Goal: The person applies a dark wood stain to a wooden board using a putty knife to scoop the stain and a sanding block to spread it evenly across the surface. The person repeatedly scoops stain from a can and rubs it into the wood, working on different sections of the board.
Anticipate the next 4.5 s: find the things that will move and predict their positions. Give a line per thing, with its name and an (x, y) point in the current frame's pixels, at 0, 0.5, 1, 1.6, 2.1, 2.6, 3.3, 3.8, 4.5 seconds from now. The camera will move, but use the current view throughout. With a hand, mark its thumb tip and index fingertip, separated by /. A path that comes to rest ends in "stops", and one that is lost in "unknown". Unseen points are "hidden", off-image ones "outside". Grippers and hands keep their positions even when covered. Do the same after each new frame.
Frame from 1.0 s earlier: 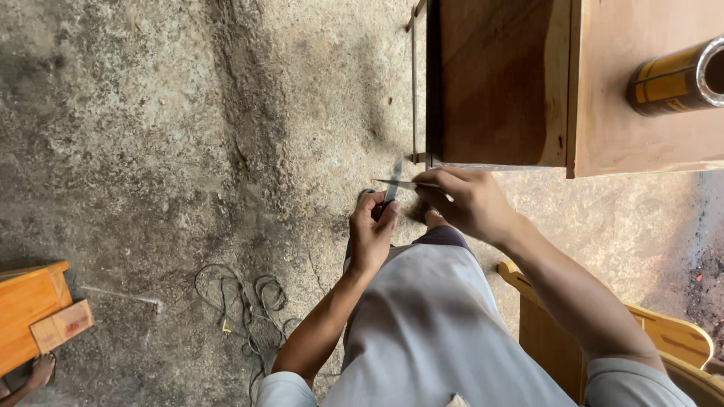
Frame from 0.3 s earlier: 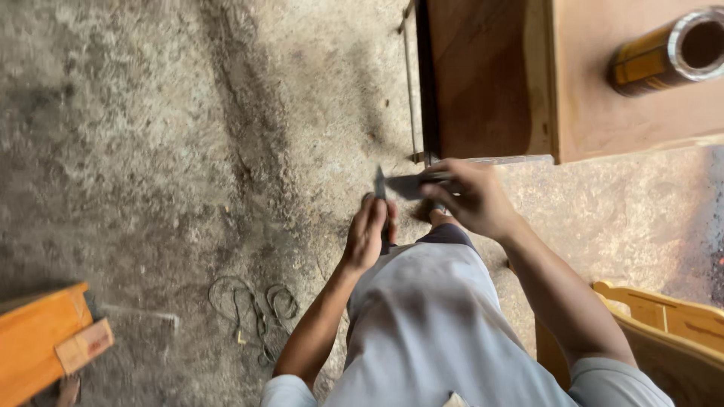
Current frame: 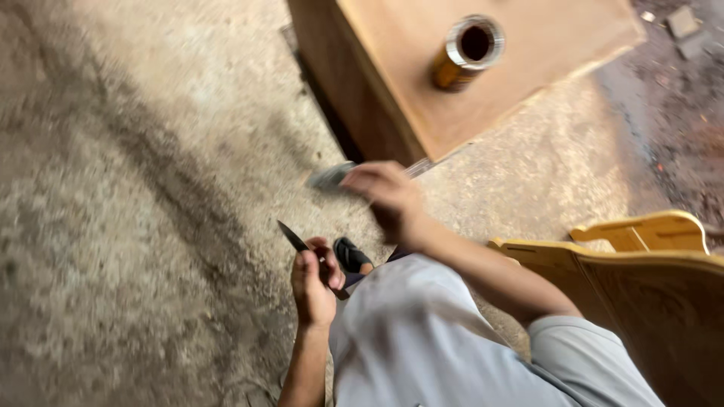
narrow steel knife with dark handle: (310, 257) (357, 185) (442, 111) (524, 40) (460, 60) (521, 27) (489, 48) (490, 58) (488, 43)
flat black rectangular scraper: (337, 179) (377, 173) (504, 103) (374, 126) (428, 142) (429, 111) (431, 115) (430, 113) (388, 114)
open tin can of wood stain: (466, 53) (466, 53) (466, 53) (466, 53) (425, 74) (445, 54) (452, 63) (453, 53) (439, 31)
left hand: (305, 253)/(324, 246) (363, 177)/(365, 156) (499, 107)/(479, 107) (371, 72)/(375, 92) (454, 93)/(423, 37) (451, 88)/(446, 2) (454, 97)/(454, 16) (456, 85)/(449, 6) (383, 51)/(369, 34)
right hand: (366, 196)/(350, 179) (419, 195)/(471, 145) (464, 152)/(460, 124) (535, 54)/(530, 46) (476, 74)/(470, 76) (567, 60)/(550, 20) (524, 71)/(514, 56) (511, 62)/(507, 52) (511, 52)/(508, 45)

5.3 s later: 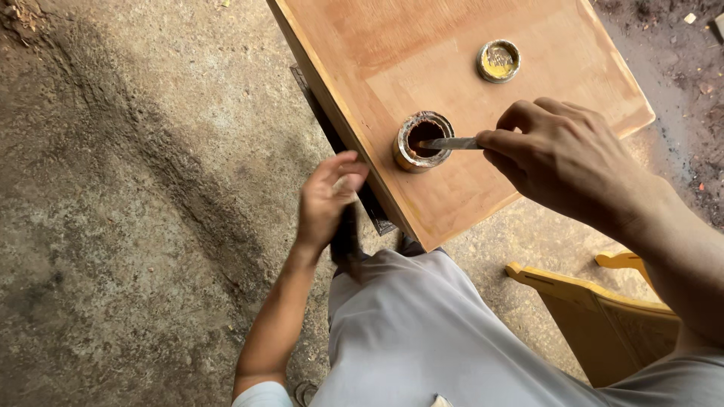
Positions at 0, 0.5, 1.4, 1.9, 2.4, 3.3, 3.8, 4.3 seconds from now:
narrow steel knife with dark handle: (466, 144) (474, 153) (485, 178) (493, 172) (505, 171) (499, 185) (486, 177) (489, 166)
flat black rectangular scraper: (346, 240) (407, 220) (424, 222) (414, 220) (423, 221) (423, 224) (415, 221) (404, 218)
open tin can of wood stain: (422, 142) (443, 157) (453, 161) (439, 153) (450, 159) (452, 163) (443, 152) (429, 144)
left hand: (350, 185)/(350, 163) (437, 190)/(428, 128) (450, 194)/(454, 138) (435, 183)/(430, 118) (449, 191)/(444, 131) (448, 192)/(452, 139) (438, 181)/(435, 120) (430, 174)/(415, 117)
right hand: (492, 152)/(488, 146) (515, 174)/(493, 153) (503, 186)/(510, 183) (508, 177)/(503, 171) (519, 190)/(515, 171) (508, 187)/(500, 179) (502, 191)/(499, 176) (503, 183)/(502, 166)

